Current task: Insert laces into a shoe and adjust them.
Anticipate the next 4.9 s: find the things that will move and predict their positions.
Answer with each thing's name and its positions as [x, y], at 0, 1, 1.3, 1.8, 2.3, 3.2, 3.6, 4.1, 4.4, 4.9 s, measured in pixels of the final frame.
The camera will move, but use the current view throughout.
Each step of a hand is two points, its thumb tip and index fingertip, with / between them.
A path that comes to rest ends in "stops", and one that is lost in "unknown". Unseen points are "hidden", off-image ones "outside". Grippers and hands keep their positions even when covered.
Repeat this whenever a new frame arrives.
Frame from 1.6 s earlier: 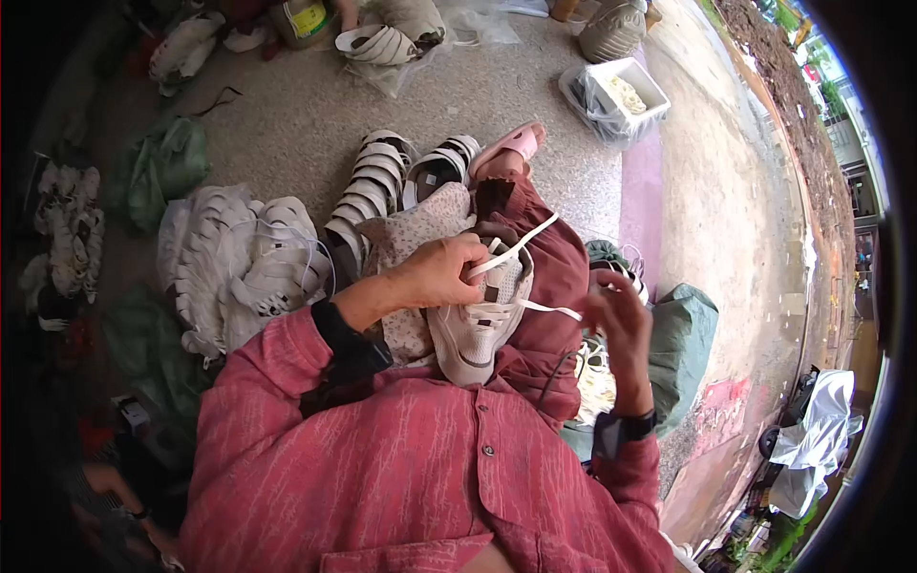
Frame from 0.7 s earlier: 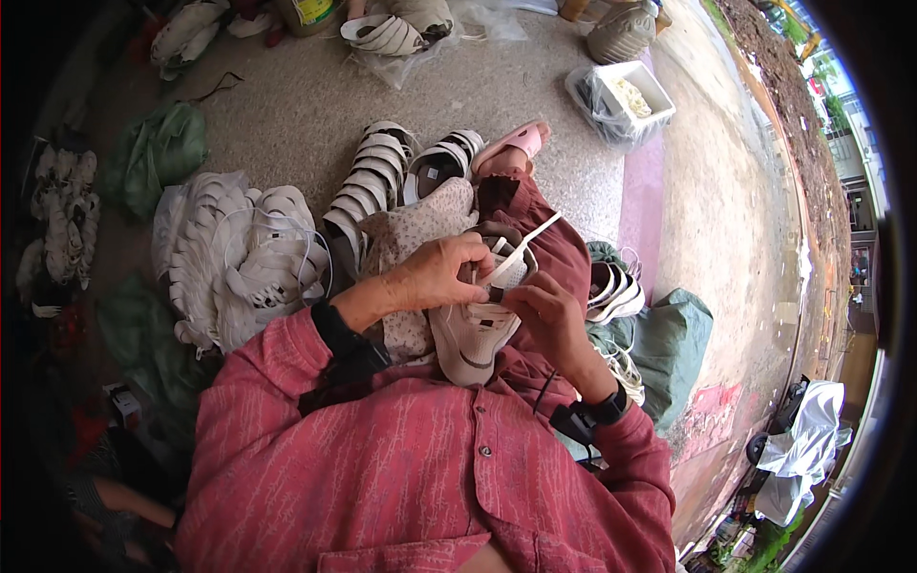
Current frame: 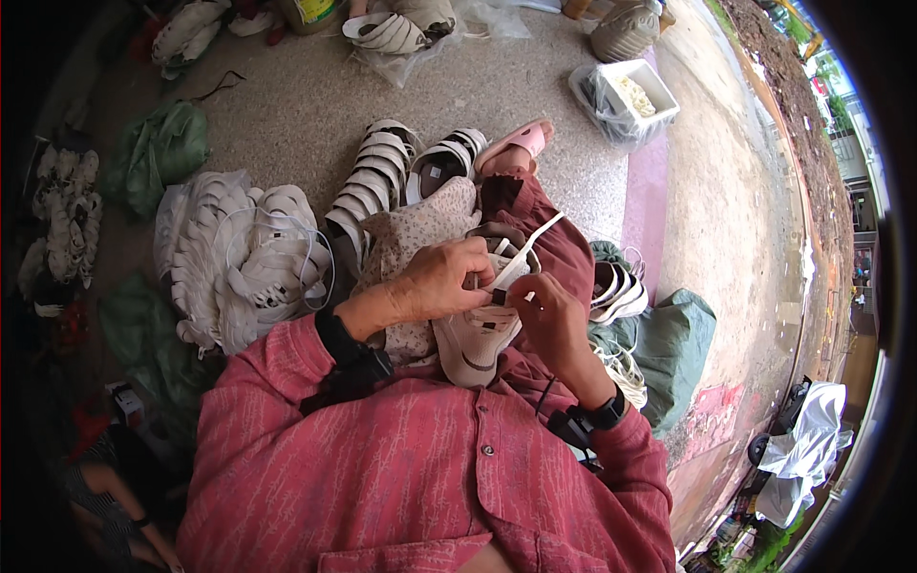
white shoelace: [509, 269] [496, 301] [450, 259] [454, 280] [494, 303] [454, 279] [421, 279] [482, 301] [489, 291] [482, 292]
left hand: [484, 298]/[482, 280] [482, 297]/[482, 285] [293, 129]/[287, 131] [412, 257]/[412, 245] [481, 296]/[483, 287] [444, 301]/[426, 300] [118, 220]/[138, 260] [318, 251]/[313, 240] [482, 278]/[491, 267] [471, 292]/[467, 287]
right hand: [518, 300]/[519, 290] [526, 285]/[521, 260] [528, 279]/[521, 264] [530, 289]/[523, 275] [510, 305]/[510, 294] [518, 276]/[523, 265] [497, 277]/[521, 260] [497, 279]/[525, 263] stops

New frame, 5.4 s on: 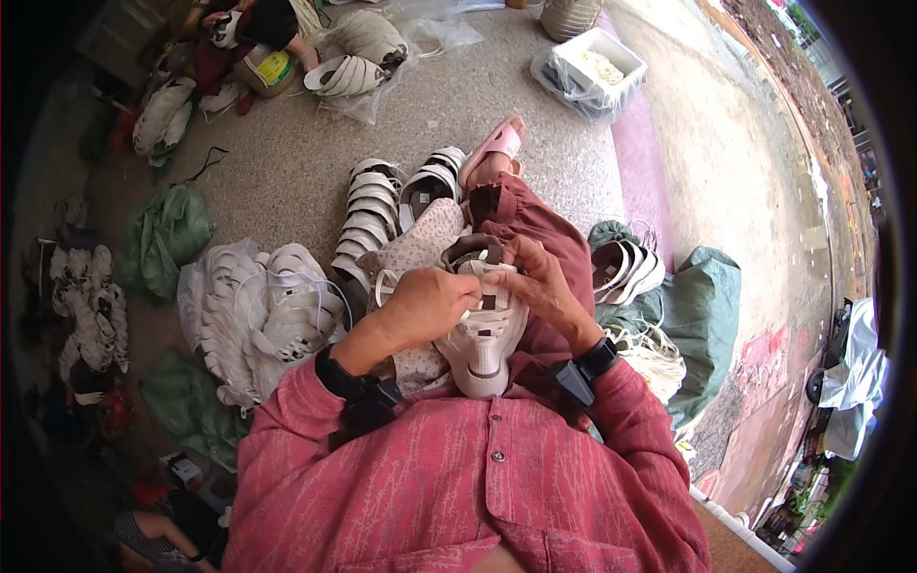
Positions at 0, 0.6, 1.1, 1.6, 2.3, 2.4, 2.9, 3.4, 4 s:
left hand: [469, 299]/[469, 294] [473, 300]/[467, 296] [474, 298]/[470, 291] [475, 307]/[473, 296] [472, 281]/[464, 250] [484, 298]/[483, 252] [476, 309]/[484, 267] [476, 310]/[490, 268] [479, 313]/[492, 264]
right hand: [488, 275]/[510, 270] [488, 274]/[507, 267] [489, 275]/[505, 266] [491, 276]/[505, 267] [494, 275]/[506, 263] [498, 276]/[511, 265] [504, 305]/[507, 297] [503, 317]/[501, 309] [501, 309]/[500, 299]

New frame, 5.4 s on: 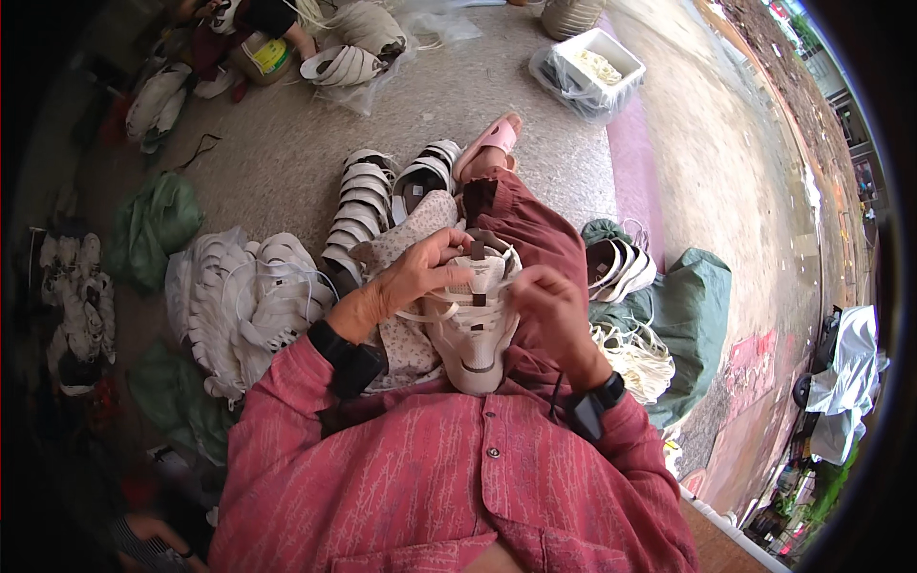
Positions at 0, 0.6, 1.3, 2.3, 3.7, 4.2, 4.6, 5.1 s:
white shoelace: [490, 297] [529, 286] [505, 298] [535, 295] [497, 303] [510, 303] [509, 305] [490, 298]
left hand: [473, 274]/[477, 249] [464, 279]/[468, 251] [460, 312]/[454, 302] [452, 286]/[454, 278] [491, 295]/[493, 285] [488, 295]/[491, 286] [487, 293]/[492, 287] [376, 185]/[379, 185]
right hand: [520, 284]/[515, 285] [686, 272]/[682, 264] [537, 309]/[536, 302] [723, 290]/[715, 292] [515, 300]/[515, 295] [515, 298]/[512, 267] [505, 303]/[511, 280] [502, 292]/[505, 276]

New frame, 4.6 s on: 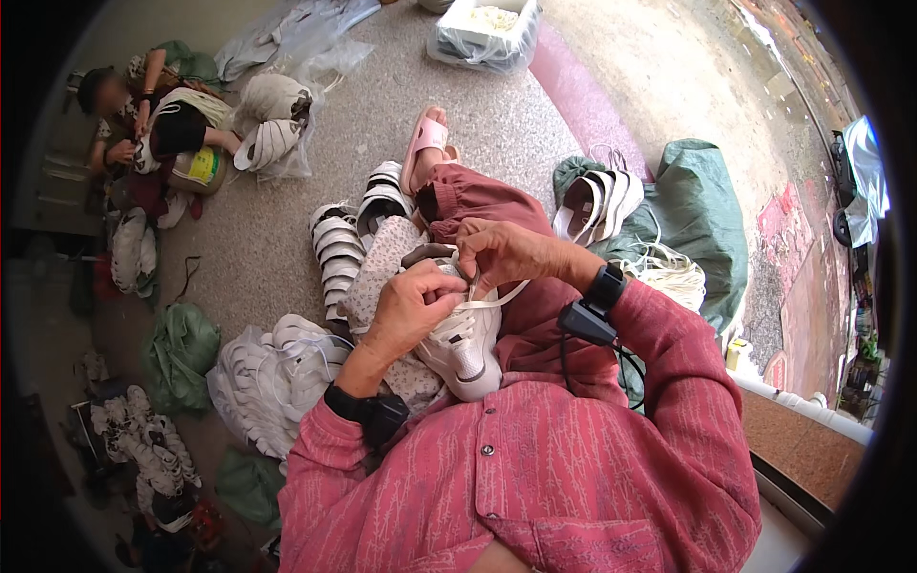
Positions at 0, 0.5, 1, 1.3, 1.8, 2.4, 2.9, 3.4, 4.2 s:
white shoelace: [484, 301] [459, 304] [470, 306] [467, 305] [445, 302] [476, 297] [475, 297] [445, 314] [431, 314]
left hand: [458, 299]/[460, 291] [312, 255]/[316, 253] [447, 293]/[449, 280] [426, 269]/[426, 265] [403, 272]/[396, 245] [461, 300]/[453, 282] [458, 286]/[443, 286] [428, 262]/[433, 260] [343, 317]/[363, 301]
right hand: [479, 301]/[474, 278] [469, 293]/[467, 276] [482, 281]/[474, 278] [490, 278]/[472, 277] [492, 280]/[480, 270] [498, 292]/[501, 299] [499, 284]/[490, 282] [458, 278]/[458, 261] [505, 299]/[491, 287]

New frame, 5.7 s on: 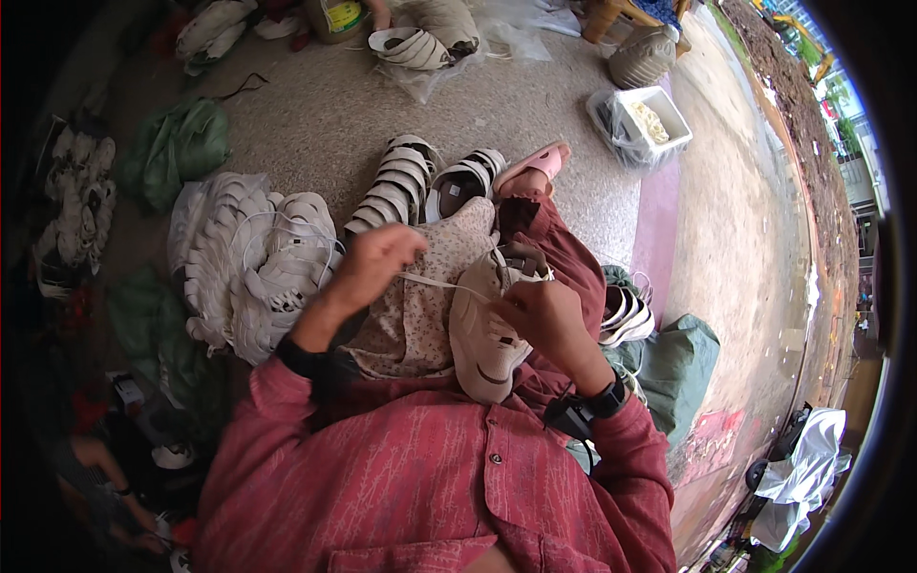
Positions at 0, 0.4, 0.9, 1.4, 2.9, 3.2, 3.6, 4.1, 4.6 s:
white shoelace: [451, 285] [485, 307] [495, 307] [487, 310] [502, 312] [522, 300] [523, 305] [525, 299] [506, 298]
left hand: [408, 240]/[420, 244] [477, 305]/[469, 316] [487, 303]/[472, 299] [479, 302]/[497, 284] [472, 332]/[467, 320] [502, 300]/[508, 286] [515, 307]/[528, 287] [513, 301]/[518, 291] [531, 249]/[544, 253]
right hand: [496, 305]/[507, 309] [499, 314]/[509, 300] [500, 319]/[501, 293] [505, 305]/[501, 299] [545, 306]/[552, 292] [539, 308]/[547, 296] [544, 280]/[544, 288] [572, 258]/[555, 272] [553, 242]/[540, 277]

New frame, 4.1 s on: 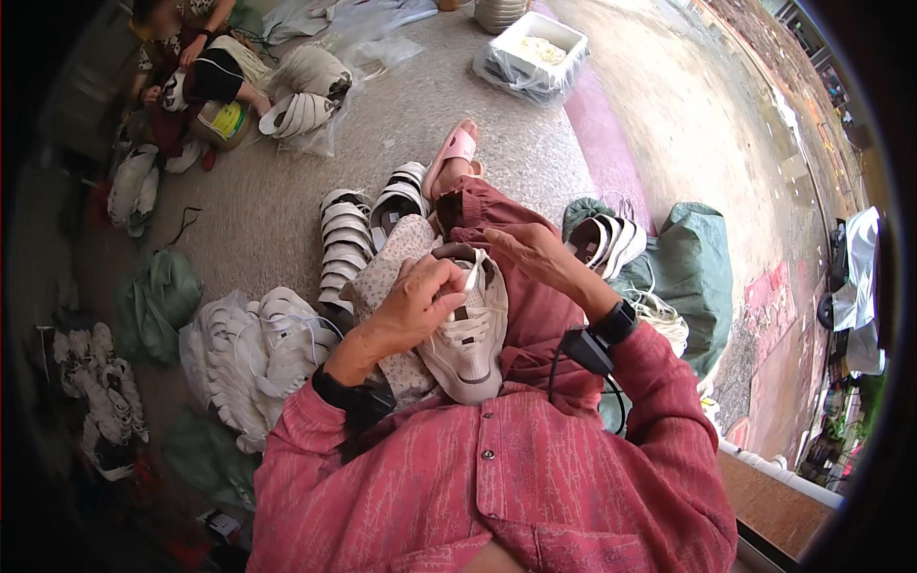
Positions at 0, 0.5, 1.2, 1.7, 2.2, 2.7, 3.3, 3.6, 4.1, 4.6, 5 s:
white sneaker: [466, 324] [460, 321] [462, 325] [465, 323] [467, 343] [463, 330] [461, 322] stops
white shoelace: [470, 294] [454, 301] [463, 299] [471, 297] [426, 248] [428, 299] [463, 295] [461, 298] [463, 295] [462, 302] [457, 301]
left hand: [460, 301]/[459, 291] [430, 255]/[444, 252] [459, 305]/[471, 289] [464, 292]/[477, 282] [465, 300]/[471, 279] [476, 302]/[482, 305] [398, 294]/[414, 304] [373, 308]/[380, 296] [340, 277]/[347, 261] [305, 345]/[319, 373] [316, 283]/[331, 297]
right hand: [490, 234]/[490, 252] [482, 223]/[491, 259] [486, 251]/[497, 269] [497, 235]/[496, 244] [422, 320]/[396, 306] [499, 256]/[485, 285] [571, 249]/[557, 252] [598, 256]/[582, 259] [587, 271]/[573, 271] [591, 268]/[575, 266] [589, 266]/[576, 263]

